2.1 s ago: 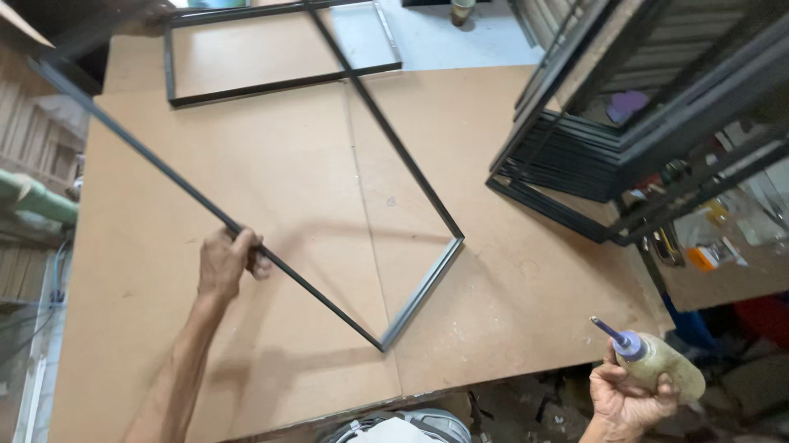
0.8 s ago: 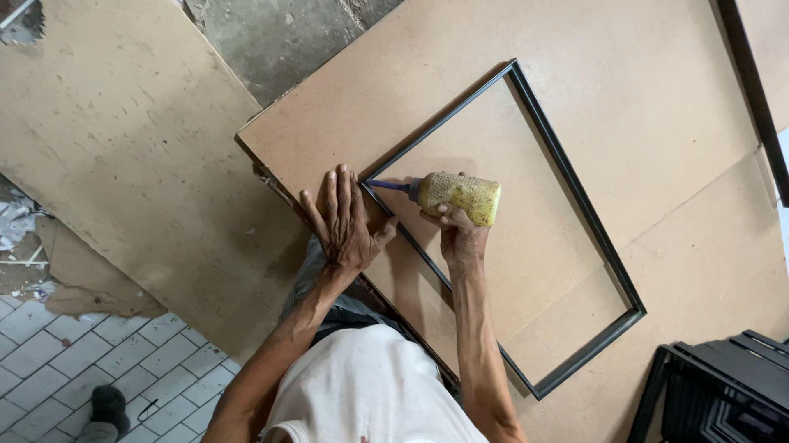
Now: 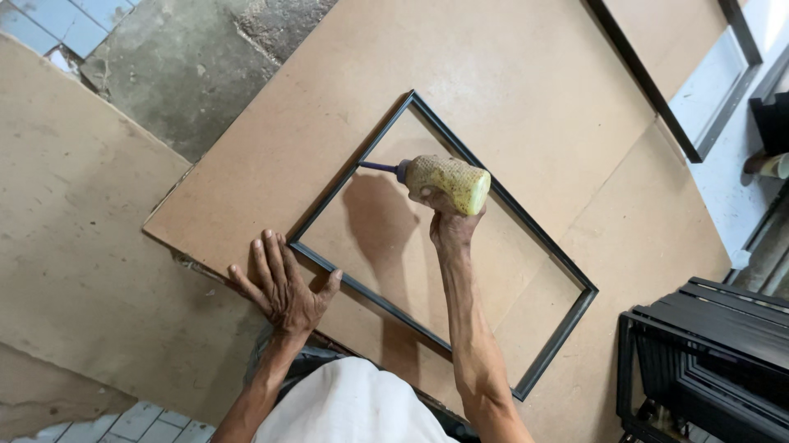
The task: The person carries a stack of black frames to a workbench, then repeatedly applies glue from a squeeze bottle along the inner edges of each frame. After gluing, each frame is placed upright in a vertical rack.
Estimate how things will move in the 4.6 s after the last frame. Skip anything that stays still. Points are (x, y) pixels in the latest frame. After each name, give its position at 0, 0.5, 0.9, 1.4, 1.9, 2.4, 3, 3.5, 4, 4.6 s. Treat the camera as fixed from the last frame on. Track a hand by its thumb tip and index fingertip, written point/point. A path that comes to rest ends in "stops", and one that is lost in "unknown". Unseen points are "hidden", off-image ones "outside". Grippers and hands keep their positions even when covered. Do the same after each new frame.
glue squeeze bottle with purple nozzle: (441, 183) (474, 134) (477, 191) (561, 278) (601, 327) (539, 354) (513, 439) (473, 310) (314, 163) (463, 293)
left hand: (339, 273)/(275, 238) (338, 273)/(276, 237) (332, 267)/(271, 231) (311, 252)/(244, 212) (288, 229)/(222, 197) (280, 243)/(225, 207) (279, 247)/(215, 209) (311, 246)/(246, 205) (339, 266)/(270, 214) (332, 256)/(264, 202)
right hand: (429, 191)/(452, 162) (451, 140)/(484, 115) (452, 188)/(492, 167) (537, 268)/(577, 267) (586, 312)/(617, 318) (531, 348)/(559, 339) (499, 427)/(530, 412) (467, 328)/(475, 303) (312, 183)/(331, 145) (449, 302)/(455, 285)

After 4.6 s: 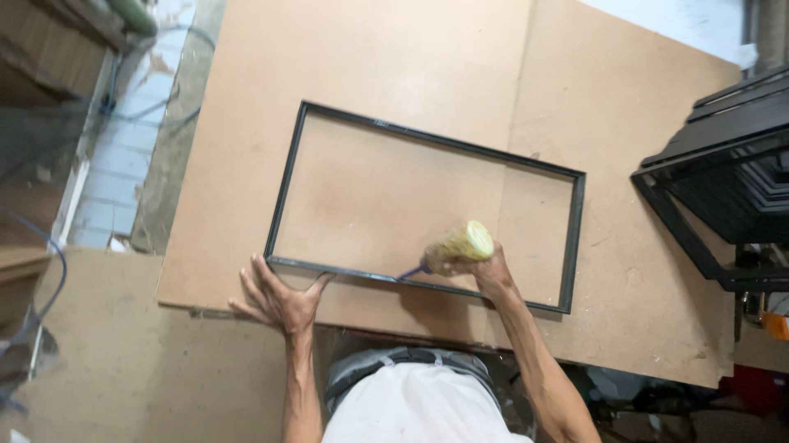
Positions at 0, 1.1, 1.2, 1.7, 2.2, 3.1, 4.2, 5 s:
glue squeeze bottle with purple nozzle: (460, 247) (601, 295) (607, 310) (646, 387) (635, 419) (655, 409) (691, 416) (732, 346)
black rectangular frame: (427, 207) (442, 35) (435, 28) stops
black rectangular frame: hidden hidden hidden outside (774, 203) outside outside (375, 233)
left hand: (334, 275)/(255, 258) (476, 165)/(478, 139) (499, 168)/(506, 144) outside (752, 97)/(767, 96) (750, 91)/(776, 102) (638, 178)/(656, 167) (386, 305)/(390, 289)
right hand: (451, 262)/(450, 245) (615, 295)/(605, 285) (620, 316)/(612, 307) (658, 398)/(651, 375) (646, 429)/(637, 407) (665, 419)/(660, 400) (695, 429)/(697, 406) (732, 358)/(730, 330)

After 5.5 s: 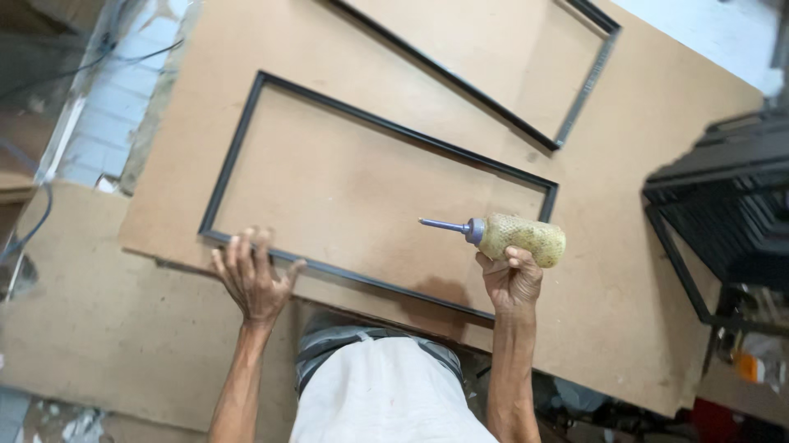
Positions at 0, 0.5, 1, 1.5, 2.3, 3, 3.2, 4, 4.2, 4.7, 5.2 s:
glue squeeze bottle with purple nozzle: (518, 239) (326, 179) (304, 191) (330, 146) (338, 112) (540, 198) (594, 220) (507, 331) (511, 346) (541, 238) (525, 343)
left hand: (308, 264)/(270, 234) (284, 234)/(214, 223) (295, 241)/(226, 232) (296, 250)/(236, 241) (294, 250)/(231, 238) (275, 244)/(200, 232) (268, 244)/(193, 229) (262, 251)/(194, 228) (261, 257)/(188, 237) (269, 254)/(200, 231) (267, 256)/(197, 233)
right hand: (507, 251)/(512, 224) (323, 194)/(320, 173) (303, 209)/(302, 172) (320, 158)/(329, 124) (323, 125)/(333, 84) (515, 199)/(548, 180) (568, 216)/(602, 204) (499, 330)/(519, 304) (500, 350)/(521, 320) (526, 241)/(543, 214) (507, 343)/(526, 315)

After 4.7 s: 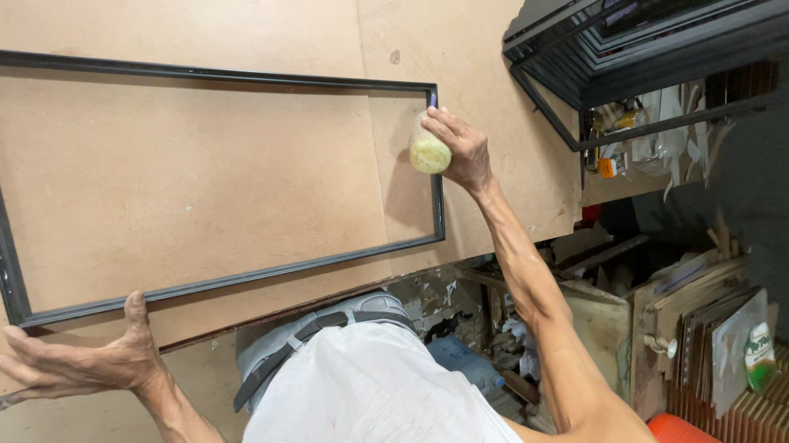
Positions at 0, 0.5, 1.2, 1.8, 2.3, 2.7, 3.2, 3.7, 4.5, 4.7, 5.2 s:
glue squeeze bottle with purple nozzle: (430, 145) (455, 254) (93, 213) (312, 180) (450, 185) (496, 223) (500, 293) (504, 290) (513, 278) (539, 274) (538, 164)
black rectangular frame: (222, 178) (222, 178) (222, 178) (222, 178) (229, 161) (196, 1) outside stops
black rectangular frame: hidden hidden hidden hidden hidden hidden (650, 18) outside (665, 26) outside (305, 160)
left hand: (140, 301)/(13, 327) (138, 306)/(9, 334) (179, 277)/(20, 310) (172, 268)/(6, 305) (176, 268)/(44, 281) (230, 111)/(208, 76) (552, 1)/outside outside (600, 18)/outside (502, 55)/outside (253, 251)/(226, 241)
right hand: (417, 154)/(423, 120) (440, 261)/(446, 229) (110, 241)/(78, 195) (307, 187)/(301, 161) (444, 193)/(442, 160) (494, 233)/(494, 209) (508, 288)/(506, 276) (517, 275)/(514, 260) (513, 282)/(515, 270) (534, 279)/(536, 272) (536, 175)/(535, 159)

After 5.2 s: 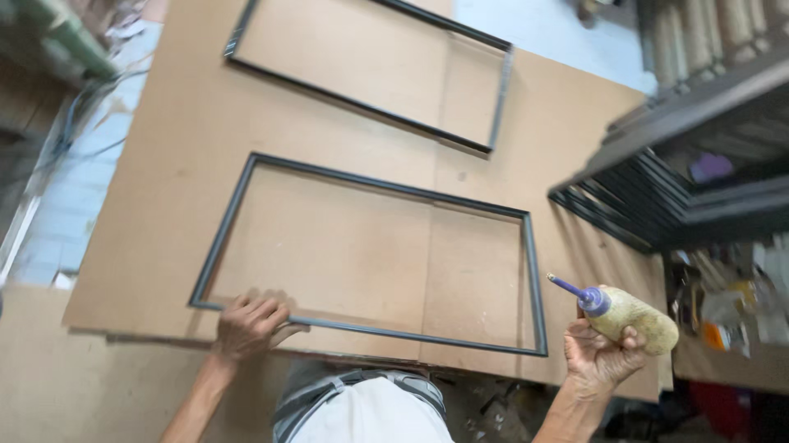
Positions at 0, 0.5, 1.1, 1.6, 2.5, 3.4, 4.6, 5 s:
glue squeeze bottle with purple nozzle: (629, 319) (354, 214) (299, 238) (297, 218) (320, 176) (513, 221) (444, 293) (235, 250)
black rectangular frame: (372, 256) (360, 239) (343, 242) stops
left hand: (302, 328)/(283, 311) (262, 293)/(207, 294) (253, 292)/(210, 288) (257, 296)/(214, 297) (251, 305)/(213, 306) (217, 307)/(161, 301) (224, 307)/(185, 311) (263, 307)/(195, 295)
right hand: (626, 332)/(624, 313) (349, 229)/(345, 210) (296, 252)/(292, 228) (291, 234)/(289, 199) (310, 189)/(311, 154) (497, 221)/(519, 201) (434, 314)/(436, 283) (233, 269)/(238, 235)

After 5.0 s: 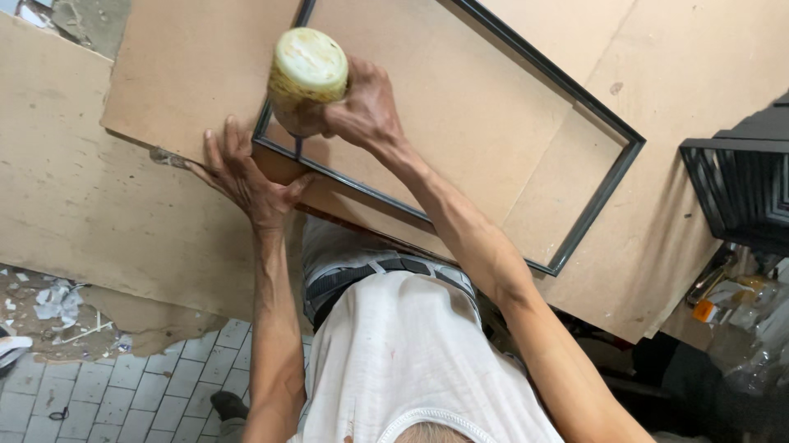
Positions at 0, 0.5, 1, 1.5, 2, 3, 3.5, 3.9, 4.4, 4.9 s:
glue squeeze bottle with purple nozzle: (307, 80) (430, 165) (600, 279) (589, 336) (575, 336) (579, 349) (595, 335) (635, 249) (487, 77) (397, 66)
black rectangular frame: (444, 117) (444, 117) (460, 106) outside stops
black rectangular frame: hidden hidden hidden hidden outside outside outside (459, 73) (470, 92) (470, 92)
left hand: (326, 166)/(244, 121) (317, 165)/(243, 129) (417, 180)/(436, 130) (679, 85)/(723, 69) outside outside outside (359, 123)/(354, 144) (349, 108)/(272, 81) (361, 130)/(279, 104)
right hand: (303, 107)/(313, 59) (414, 181)/(426, 153) (591, 285)/(603, 267) (594, 338)/(586, 342) (586, 337)/(589, 323) (587, 353)/(594, 343) (592, 338)/(592, 338) (631, 256)/(630, 264) (472, 93)/(475, 69) (393, 86)/(394, 43)

